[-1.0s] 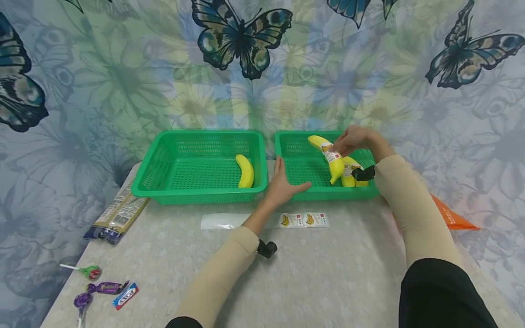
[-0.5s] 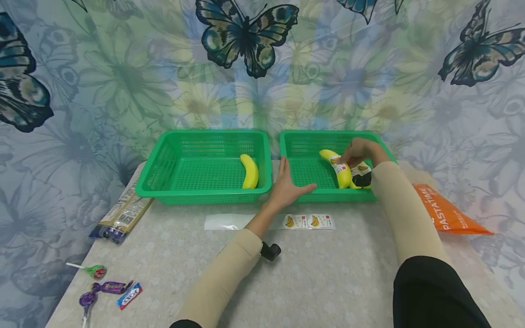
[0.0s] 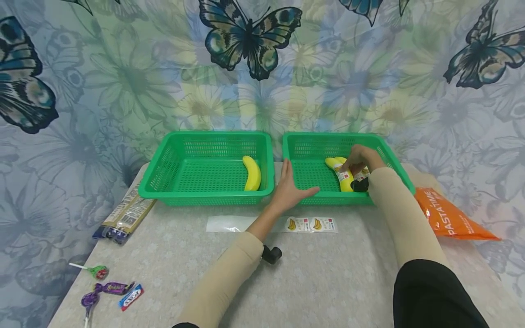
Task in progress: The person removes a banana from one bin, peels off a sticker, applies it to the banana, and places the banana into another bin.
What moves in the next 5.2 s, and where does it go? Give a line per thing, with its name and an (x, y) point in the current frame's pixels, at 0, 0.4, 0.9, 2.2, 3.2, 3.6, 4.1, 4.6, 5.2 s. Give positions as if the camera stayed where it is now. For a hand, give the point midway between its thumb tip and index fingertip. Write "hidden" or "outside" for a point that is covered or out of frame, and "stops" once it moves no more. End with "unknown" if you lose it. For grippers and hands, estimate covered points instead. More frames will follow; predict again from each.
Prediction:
left hand: (296, 172) (296, 173) (295, 173) (296, 176) (163, 178) (150, 173) stops
right hand: (336, 170) (337, 171) (336, 172) (336, 166) (318, 179) (315, 181) (310, 183) (297, 180) (261, 169)

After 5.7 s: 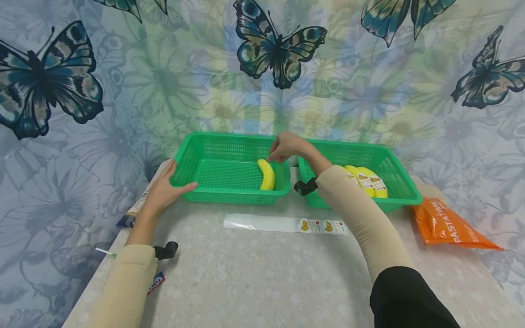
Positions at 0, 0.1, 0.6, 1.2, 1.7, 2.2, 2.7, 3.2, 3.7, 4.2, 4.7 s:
yellow banana: (268, 175) (268, 175) (268, 175) (268, 175) (265, 175) (264, 176) (264, 174) (269, 166) (279, 162) (295, 166) (308, 194)
right hand: (262, 159) (260, 158) (253, 157) (255, 162) (256, 170) (255, 171) (254, 167) (260, 159) (271, 156) (286, 162) (297, 185)

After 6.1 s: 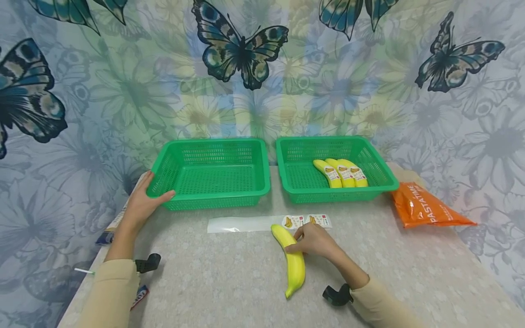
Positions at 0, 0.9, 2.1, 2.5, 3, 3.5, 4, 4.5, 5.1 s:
left hand: (156, 180) (152, 186) (266, 237) (264, 238) unknown
right hand: (283, 248) (284, 249) (284, 251) (284, 252) (283, 251) (285, 232) (278, 218) (279, 218) (286, 213)

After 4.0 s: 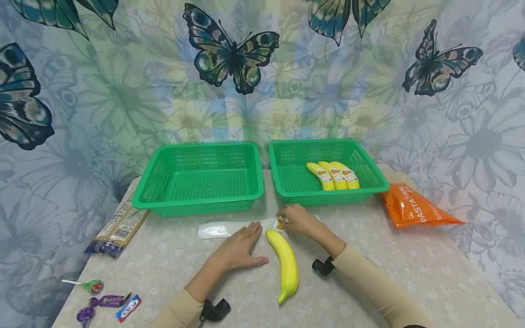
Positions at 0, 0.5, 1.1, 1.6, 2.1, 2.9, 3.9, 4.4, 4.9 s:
white sticker with banana picture: (281, 223) (281, 224) (288, 222) (298, 220) (298, 224) (294, 236) (285, 254) stops
right hand: (272, 221) (273, 222) (280, 216) (291, 212) (293, 216) (290, 227) (280, 245) stops

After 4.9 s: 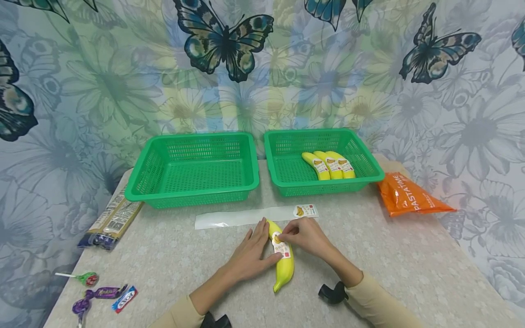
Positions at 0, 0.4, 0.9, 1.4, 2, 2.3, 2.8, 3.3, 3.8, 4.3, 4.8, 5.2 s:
right hand: (274, 238) (276, 236) (280, 243) (282, 248) (281, 241) stops

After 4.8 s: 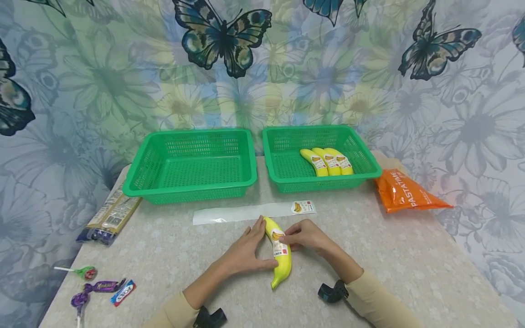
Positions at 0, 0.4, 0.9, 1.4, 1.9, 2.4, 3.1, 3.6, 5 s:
yellow banana: (281, 251) (281, 251) (281, 251) (281, 251) (281, 252) (289, 249) (321, 224) (319, 169) (304, 161)
white sticker with banana picture: (279, 242) (279, 242) (279, 242) (279, 242) (278, 245) (285, 240) (316, 216) (315, 163) (303, 157)
right hand: (275, 239) (275, 239) (274, 241) (273, 242) (273, 242) (279, 238) (309, 211) (309, 160) (297, 158)

